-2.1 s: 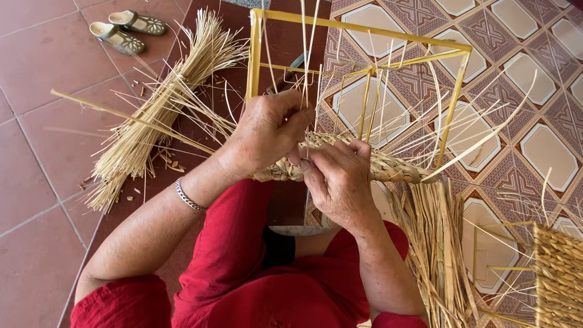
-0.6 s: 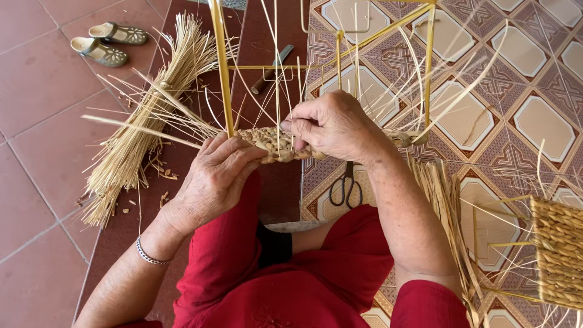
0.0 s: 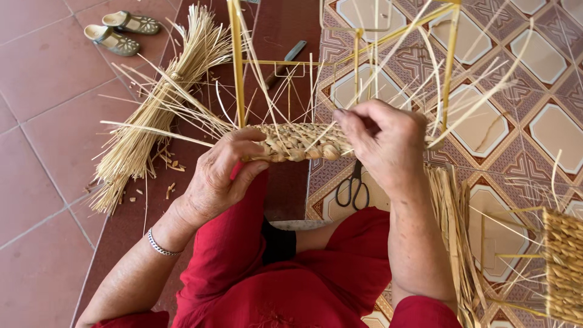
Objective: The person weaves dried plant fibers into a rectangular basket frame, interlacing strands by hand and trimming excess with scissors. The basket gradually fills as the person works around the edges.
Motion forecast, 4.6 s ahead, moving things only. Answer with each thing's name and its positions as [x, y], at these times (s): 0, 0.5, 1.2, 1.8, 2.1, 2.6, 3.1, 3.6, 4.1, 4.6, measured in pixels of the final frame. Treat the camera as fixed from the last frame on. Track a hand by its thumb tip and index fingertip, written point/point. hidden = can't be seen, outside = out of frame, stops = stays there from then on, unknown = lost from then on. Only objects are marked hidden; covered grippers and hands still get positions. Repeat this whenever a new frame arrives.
yellow wire basket frame with woven base: [332, 114] [341, 123] [307, 138] [266, 143] [264, 150] [259, 152] stops
left hand: [267, 165]/[259, 148] [268, 177]/[260, 160] [230, 191]/[228, 182] [210, 203]/[190, 196] [228, 217]/[229, 207] [220, 213]/[227, 211] [222, 216]/[216, 211] [225, 213]/[215, 207] [221, 217]/[215, 207] [224, 220]/[222, 209]
right hand: [342, 115]/[346, 123] [270, 128]/[260, 95] [310, 174]/[295, 161] [265, 199]/[249, 184] [270, 213]/[240, 195] [265, 216]/[236, 200] [263, 212]/[242, 197] [251, 204]/[244, 196] [259, 199]/[251, 191] [258, 192]/[250, 189]

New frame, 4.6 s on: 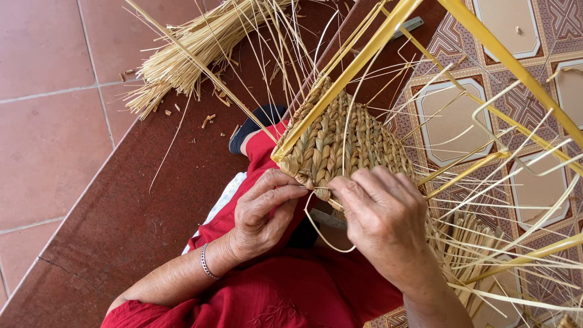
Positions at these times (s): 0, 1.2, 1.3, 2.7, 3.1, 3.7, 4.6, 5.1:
yellow wire basket frame with woven base: [369, 146] [361, 143] [359, 143] [361, 147] [362, 147] [360, 145] [362, 156] [372, 161]
left hand: [292, 195]/[301, 189] [193, 133]/[197, 136] [186, 129]/[190, 132] [214, 137]/[227, 130] [200, 114]/[211, 106] [148, 83]/[160, 78] [455, 1]/outside [342, 66]/outside
right hand: [343, 187]/[339, 181] [307, 214]/[331, 188] [306, 216]/[331, 187] [311, 208]/[314, 196] [305, 199]/[319, 199] [308, 189]/[312, 173] [314, 187]/[313, 175] [342, 218]/[342, 215]

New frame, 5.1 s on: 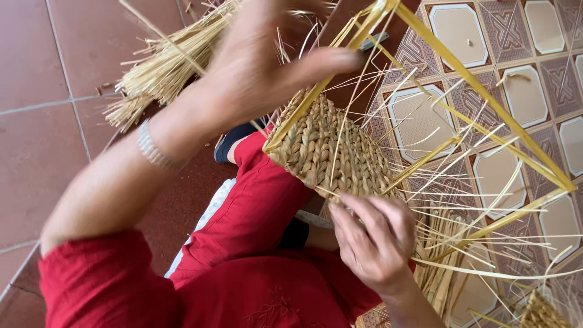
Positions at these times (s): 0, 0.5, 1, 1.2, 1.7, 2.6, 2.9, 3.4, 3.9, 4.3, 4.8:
yellow wire basket frame with woven base: [360, 155] [370, 162] [371, 155] [384, 152] [400, 151] [382, 153] [404, 154] [404, 155] [410, 153] [384, 149] [461, 150]
left hand: [332, 61]/outside [261, 157]/[261, 136] [298, 147]/[299, 141] [306, 140]/[310, 134] [305, 144]/[327, 111] [309, 141]/[309, 133] [309, 129]/[331, 96] [315, 151]/[334, 125] [306, 129]/[314, 105] [293, 124]/[295, 117] [374, 106]/[380, 83]
right hand: [333, 211]/[334, 206] [340, 215]/[348, 207] [363, 155]/[360, 159] [350, 137]/[344, 135] [338, 154]/[344, 147] [344, 163]/[353, 153] [341, 137]/[359, 116] [344, 156]/[349, 153] [413, 251]/[420, 246] [395, 249]/[407, 239] [479, 244]/[495, 254]

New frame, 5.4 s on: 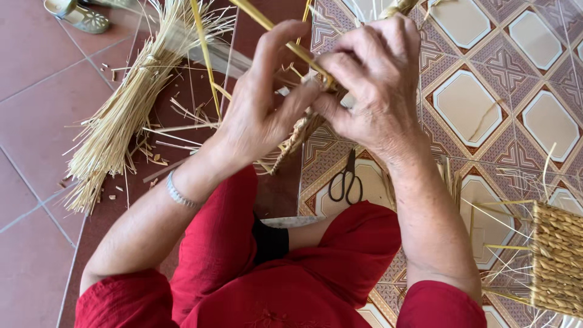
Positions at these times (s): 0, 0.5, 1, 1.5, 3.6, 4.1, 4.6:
yellow wire basket frame with woven base: [314, 87] [320, 77] [326, 68] [307, 94] [287, 94] [296, 91] [309, 98]
wide dried fiber strand: hidden hidden hidden hidden [454, 156] [232, 137] [225, 132]
left hand: [312, 76]/[293, 16] [257, 196]/[248, 169] [147, 89]/[133, 60] [176, 103]/[181, 79] [147, 123]/[137, 106] [186, 129]/[185, 117] [203, 134]/[202, 121]

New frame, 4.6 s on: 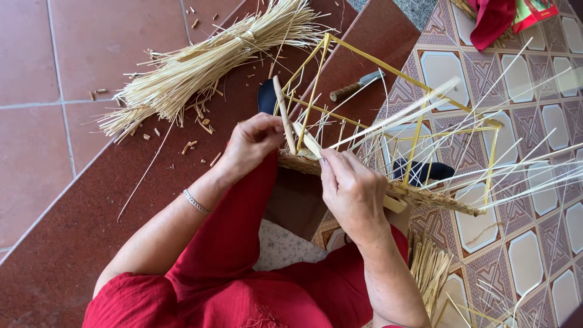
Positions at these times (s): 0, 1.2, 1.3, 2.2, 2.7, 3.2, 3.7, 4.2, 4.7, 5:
yellow wire basket frame with woven base: [383, 150] [389, 152] [390, 154] [391, 151] [392, 155] [396, 154] stops
wide dried fiber strand: [319, 153] [283, 135] [280, 137] [340, 162] [355, 132] [354, 118] [369, 166] [362, 172] [361, 176] [366, 172]
left hand: [284, 137]/[289, 125] [230, 120]/[248, 117] [228, 119]/[250, 125] [310, 150]/[315, 135] [319, 159]/[324, 140] [315, 153]/[311, 148] [316, 152]/[313, 148] [326, 128]/[326, 110] [316, 166]/[333, 149] [324, 161]/[343, 150]
right hand: [324, 160]/[325, 153] [283, 152]/[303, 135] [276, 148]/[296, 132] [335, 159]/[348, 160] [324, 183]/[336, 182] [347, 161]/[354, 131] [348, 148]/[361, 155] [354, 170]/[359, 173] [360, 196]/[366, 188] [379, 175]/[378, 176]

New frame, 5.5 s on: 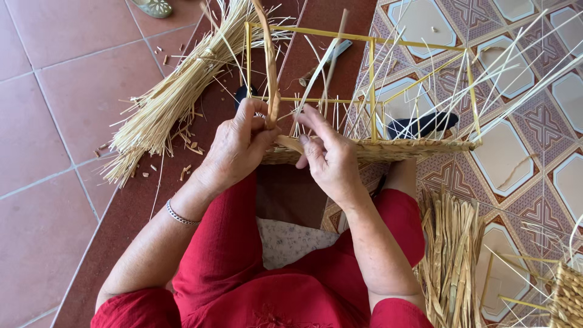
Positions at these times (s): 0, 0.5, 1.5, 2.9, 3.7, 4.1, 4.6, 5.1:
yellow wire basket frame with woven base: [360, 123] [357, 120] [361, 120] [364, 108] [355, 147] [354, 149] [361, 140] [354, 133]
wide dried fiber strand: [287, 141] [307, 151] [308, 168] [324, 168] [324, 197] [327, 200] [314, 203] [308, 191]
left hand: [275, 131]/[266, 113] [284, 145]/[291, 128] [291, 149]/[281, 110] [287, 132]/[285, 115] [288, 201]/[293, 181] [290, 204]/[296, 185] [288, 181]/[289, 162] [289, 167]/[289, 154]
right hand: [304, 139]/[304, 117] [302, 140]/[301, 134] [300, 173]/[311, 166] [329, 159]/[331, 143] [291, 209]/[289, 208] [285, 220]/[287, 219] [302, 147]/[293, 145] [323, 139]/[322, 129]

